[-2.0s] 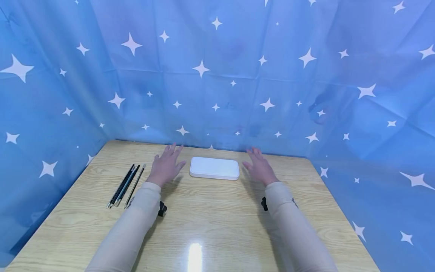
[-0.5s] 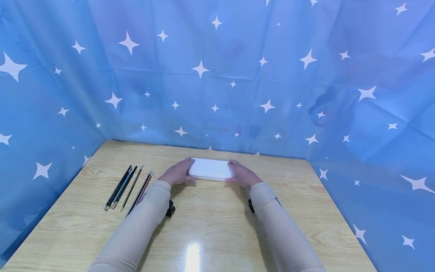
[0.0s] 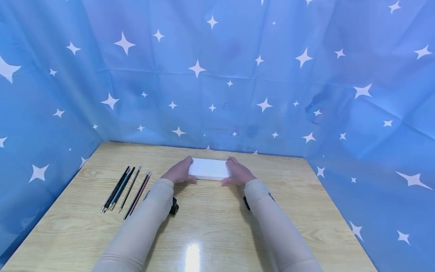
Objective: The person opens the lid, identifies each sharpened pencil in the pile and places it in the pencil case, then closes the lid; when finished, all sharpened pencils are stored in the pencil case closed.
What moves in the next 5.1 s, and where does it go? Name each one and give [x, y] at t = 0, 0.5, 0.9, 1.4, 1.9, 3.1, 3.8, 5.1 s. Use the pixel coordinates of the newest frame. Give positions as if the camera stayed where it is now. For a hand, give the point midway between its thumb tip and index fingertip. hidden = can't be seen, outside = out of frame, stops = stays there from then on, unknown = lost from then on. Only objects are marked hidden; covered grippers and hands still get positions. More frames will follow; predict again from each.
right hand: [229, 173] [228, 174] [227, 173] [226, 171] [225, 171] [225, 169] [226, 169] [239, 147]

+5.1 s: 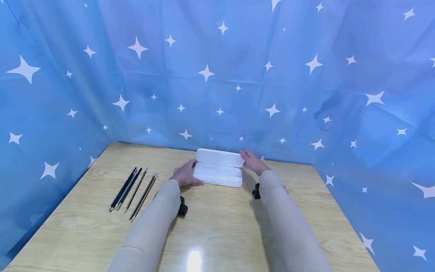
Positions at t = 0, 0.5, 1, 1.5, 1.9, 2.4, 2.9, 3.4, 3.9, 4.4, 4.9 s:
left hand: [206, 172] [206, 171] [206, 171] [206, 171] [206, 172] [206, 171] [202, 169] [174, 161] [154, 169] [149, 179] [145, 180]
right hand: [246, 151] [247, 148] [249, 150] [249, 151] [247, 163] [241, 175] stops

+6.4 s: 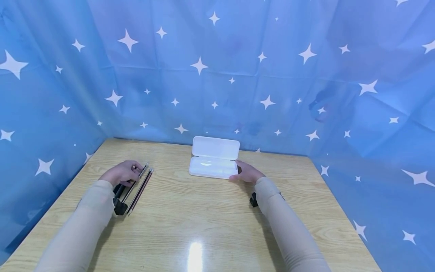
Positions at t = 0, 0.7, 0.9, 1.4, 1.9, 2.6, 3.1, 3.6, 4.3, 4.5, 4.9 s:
red pencil: [139, 191] [139, 191] [139, 191] [139, 191] [141, 192] [142, 193] [142, 193] [142, 194] [143, 190] [146, 186] [149, 179]
left hand: [145, 175] [145, 173] [148, 171] [152, 171] [150, 171] [153, 182] [153, 182] [153, 183] [153, 180] [156, 177] [159, 170]

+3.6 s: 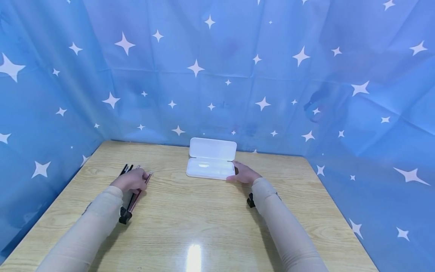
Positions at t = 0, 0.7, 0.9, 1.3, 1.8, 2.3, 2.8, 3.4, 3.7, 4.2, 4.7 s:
red pencil: [139, 194] [141, 190] [143, 186] [147, 179] [153, 171] [160, 163] [164, 157] [168, 153] [170, 151] [175, 148] [183, 144]
left hand: [150, 184] [150, 182] [153, 178] [156, 172] [163, 163] [168, 156] [170, 151] [174, 148] [176, 146] [181, 143] [188, 140]

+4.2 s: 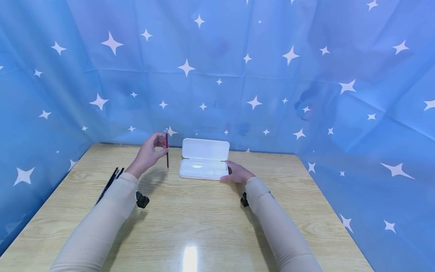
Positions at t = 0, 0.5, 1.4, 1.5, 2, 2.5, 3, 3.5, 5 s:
red pencil: [167, 149] [175, 145] [185, 148] [185, 148] [187, 150] [196, 154] [206, 161] hidden hidden
left hand: [173, 144] [180, 140] [191, 143] [191, 144] [194, 146] [204, 152] [213, 161] [214, 167] [172, 158]

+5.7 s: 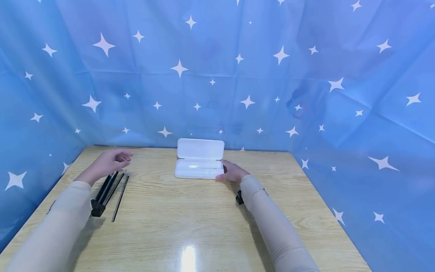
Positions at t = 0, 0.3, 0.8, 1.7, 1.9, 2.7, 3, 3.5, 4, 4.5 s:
dark patterned pencil: hidden hidden [97, 196] [94, 195] [91, 196] [86, 199] stops
black pencil: [101, 194] [101, 194] [101, 194] [98, 196] [96, 196] [90, 199] stops
left hand: [136, 160] [126, 164] [118, 172] [113, 177] [109, 177] [109, 179] [111, 184] [112, 185] unknown

